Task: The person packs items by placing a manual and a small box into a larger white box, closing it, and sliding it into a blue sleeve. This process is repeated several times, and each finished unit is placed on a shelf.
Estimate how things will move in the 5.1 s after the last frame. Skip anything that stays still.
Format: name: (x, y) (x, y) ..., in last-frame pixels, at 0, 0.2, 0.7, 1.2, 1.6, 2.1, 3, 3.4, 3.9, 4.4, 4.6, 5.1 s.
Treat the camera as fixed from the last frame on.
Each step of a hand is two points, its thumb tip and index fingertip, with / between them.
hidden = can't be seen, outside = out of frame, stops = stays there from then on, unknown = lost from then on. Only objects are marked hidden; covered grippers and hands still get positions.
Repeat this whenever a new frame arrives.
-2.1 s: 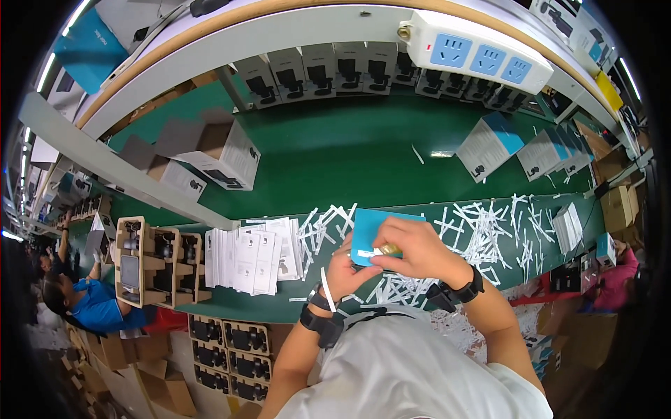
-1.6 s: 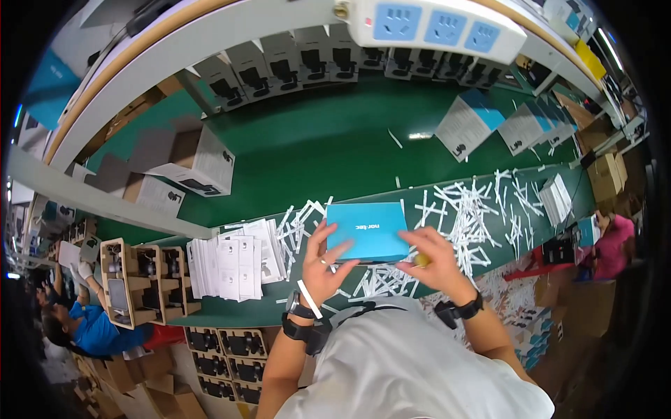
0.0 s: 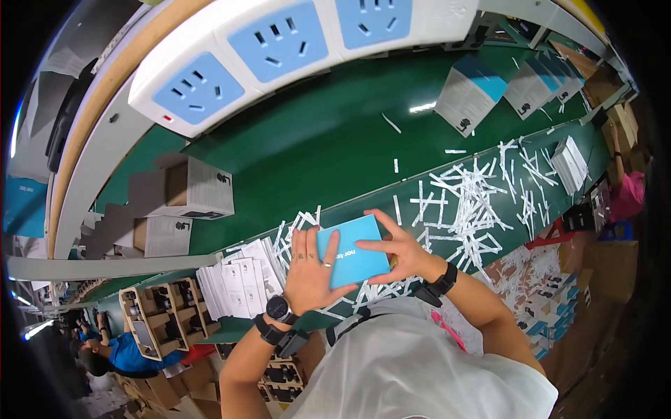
white product box with blue lid: (351, 251) (349, 251) (337, 267) (379, 127) (399, 107) stops
white product box with blue lid: (194, 189) (194, 189) (194, 189) (194, 189) (193, 180) (348, 231) (334, 235) (334, 235) (334, 235) (336, 235) stops
white folded paper manual: hidden hidden hidden hidden hidden hidden (231, 316) (290, 265) hidden hidden hidden hidden
left hand: (353, 285)/(337, 232) (355, 284)/(336, 231) (369, 277)/(352, 231) (211, 200)/(204, 180) (209, 179)/(205, 173) (367, 266)/(365, 254) (217, 322)/(192, 321) (299, 274)/(291, 279) (312, 264)/(300, 246) (362, 276)/(354, 248) stops
right hand: (373, 280)/(359, 245) (373, 280)/(363, 249) (391, 266)/(371, 226) (419, 116)/(430, 100) (451, 163)/(457, 152) (427, 244)/(425, 245) (414, 276)/(415, 270) (420, 261)/(419, 264) (410, 234)/(409, 230) (373, 251)/(367, 236) (383, 238)/(379, 228) (383, 218)/(391, 218)

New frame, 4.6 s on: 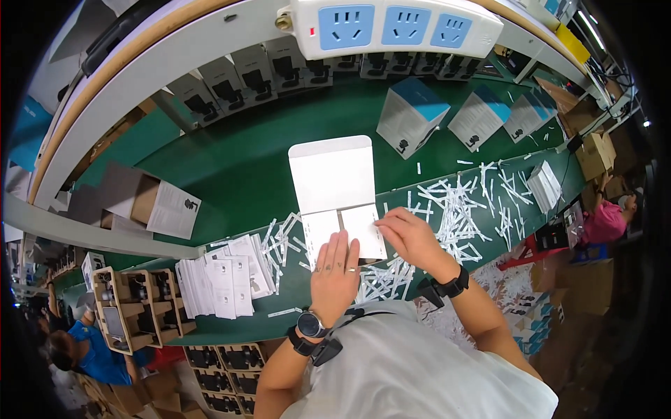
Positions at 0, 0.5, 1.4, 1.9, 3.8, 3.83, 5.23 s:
white product box with blue lid: (342, 228) (343, 228) (342, 228) (342, 229) (330, 243) (331, 240) (338, 236)
small yellow tool: hidden hidden (388, 218) (394, 210) hidden hidden (386, 277)
left hand: (354, 269)/(356, 241) (354, 269)/(357, 241) (353, 268)/(356, 240) (352, 269)/(355, 241) (342, 265)/(338, 251) (342, 266)/(338, 252) (337, 276)/(339, 248)
right hand: (383, 231)/(380, 221) (383, 214)/(389, 215) (375, 218)/(387, 213) (382, 206)/(390, 204) (326, 251)/(326, 245) (327, 250)/(327, 244) (377, 270)/(370, 255)

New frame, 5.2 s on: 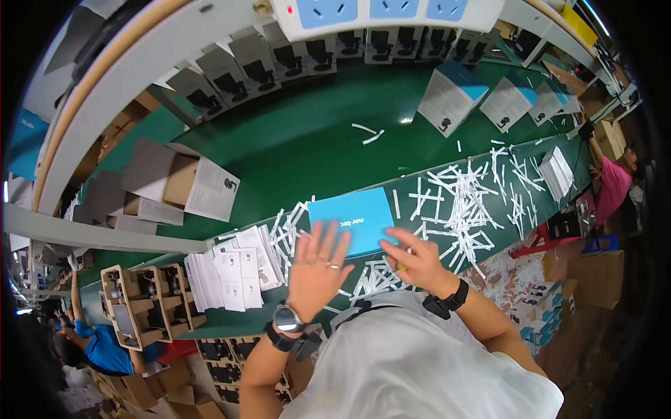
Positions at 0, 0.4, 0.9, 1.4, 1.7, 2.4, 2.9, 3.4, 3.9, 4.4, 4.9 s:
white product box with blue lid: (351, 222) (350, 218) (378, 126) (394, 103) stops
white product box with blue lid: (195, 182) (195, 182) (195, 178) (316, 186) (337, 217) (326, 225) (326, 225) (328, 220) (324, 225) stops
small yellow tool: (402, 265) (399, 247) (396, 226) (393, 206) (398, 212) (409, 225) (417, 236) (393, 207) (345, 217) (373, 181) (396, 150)
white folded paper manual: hidden hidden hidden hidden hidden (246, 295) (292, 239) hidden hidden hidden hidden
left hand: (350, 265)/(352, 235) (356, 259)/(357, 228) (243, 173)/(220, 160) (335, 229)/(339, 218) (252, 255)/(238, 247) (236, 298)/(189, 299) (301, 247)/(290, 226) (354, 260)/(350, 230) (355, 262)/(350, 236) (362, 260)/(356, 234) (372, 254)/(353, 221)
right hand: (392, 257)/(385, 242) (376, 255)/(371, 214) (398, 141)/(414, 114) (376, 214)/(379, 172) (382, 222)/(385, 203) (407, 249)/(401, 246) (401, 236)/(395, 230) (378, 208)/(382, 202) (331, 216)/(339, 213) (353, 180)/(358, 176) (383, 126)/(379, 148)

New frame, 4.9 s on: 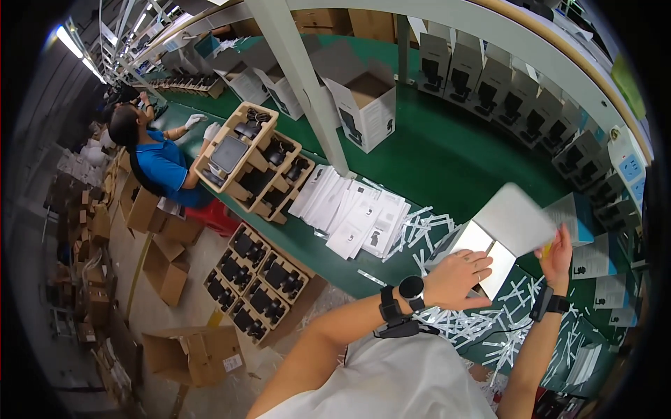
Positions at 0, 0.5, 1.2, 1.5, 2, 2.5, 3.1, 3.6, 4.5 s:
white product box with blue lid: (480, 251) (475, 260) (467, 261) (478, 263) (491, 262) (486, 262) (484, 259) (494, 242) (561, 210)
white product box with blue lid: (364, 105) (364, 105) (364, 105) (364, 105) (364, 105) (364, 105) (364, 105) (364, 105) (502, 264)
small yellow tool: (546, 250) (506, 272) (503, 268) (506, 286) (510, 312) (482, 314) hidden hidden hidden
left hand: (484, 302)/(491, 268) (482, 287)/(486, 270) (483, 277)/(489, 265) (484, 275)/(488, 266) (456, 279)/(463, 238) (440, 277)/(455, 253) (462, 290)/(485, 259) (477, 222)/(481, 193) (483, 307)/(492, 298)
right hand: (553, 228)/(539, 238) (492, 276)/(498, 267) (488, 270)/(495, 261) (539, 287)/(538, 282) (492, 306)/(507, 288) (476, 303)/(488, 288) (469, 297)/(497, 263) (492, 269)/(519, 241) (533, 304)/(527, 291)

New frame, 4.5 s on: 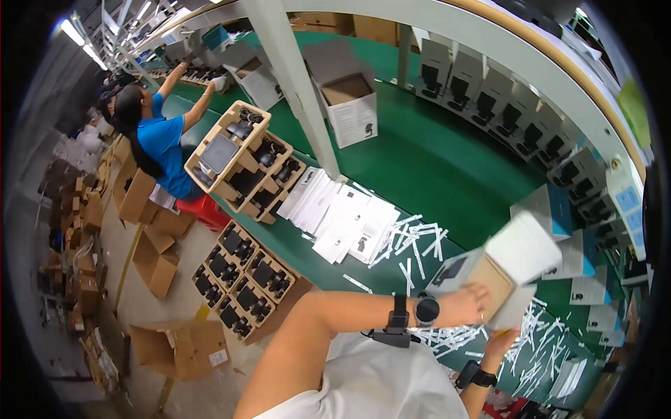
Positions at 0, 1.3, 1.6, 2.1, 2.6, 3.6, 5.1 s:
white product box with blue lid: (488, 281) (475, 279) (473, 276) (468, 276) (468, 276) (467, 280) (462, 282)
small yellow tool: hidden (482, 338) (486, 331) (492, 319) (498, 306) hidden hidden
left hand: (468, 320)/(477, 312) (443, 280)/(452, 249) (434, 272)/(439, 250) (432, 269)/(431, 251) (444, 317)/(469, 294) (447, 319)/(468, 296) (444, 296)/(447, 264)
right hand: (519, 319)/(514, 305) (477, 330)/(483, 320) (461, 323)/(475, 300) (466, 324)/(470, 302) (492, 298)/(497, 300) (547, 264)/(536, 261) (496, 314)/(518, 306)

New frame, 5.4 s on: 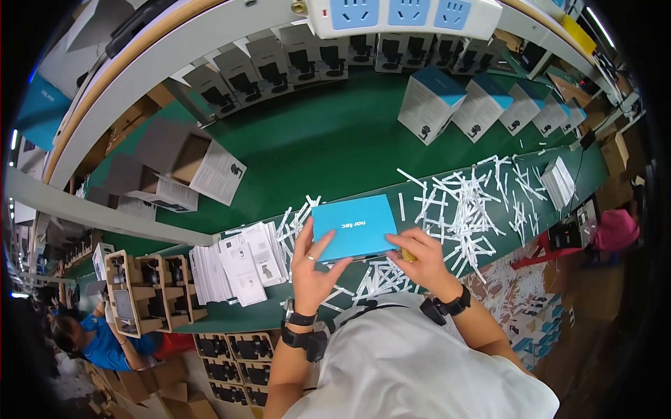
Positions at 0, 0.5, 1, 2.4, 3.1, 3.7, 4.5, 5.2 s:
white product box with blue lid: (354, 227) (358, 228) (370, 227) (390, 117) stops
white product box with blue lid: (210, 166) (210, 166) (210, 166) (319, 230) (325, 224) (324, 223) (321, 222) (333, 226)
small yellow tool: (408, 255) (401, 276) hidden hidden hidden hidden (362, 216) (389, 144)
white folded paper manual: hidden hidden hidden (236, 259) (286, 239) hidden hidden hidden
left hand: (350, 261)/(331, 230) (377, 271)/(367, 235) (368, 257)/(354, 205) (250, 262)/(230, 265) (300, 248)/(265, 224) (353, 261)/(338, 229) (350, 260)/(341, 231) (354, 272)/(351, 239)
right hand: (390, 261)/(388, 239) (393, 265)/(383, 252) (381, 261)/(374, 220) (377, 228)/(383, 216) (414, 267)/(415, 269) (370, 236)/(366, 225) (346, 216)/(354, 212) (390, 115)/(370, 136)

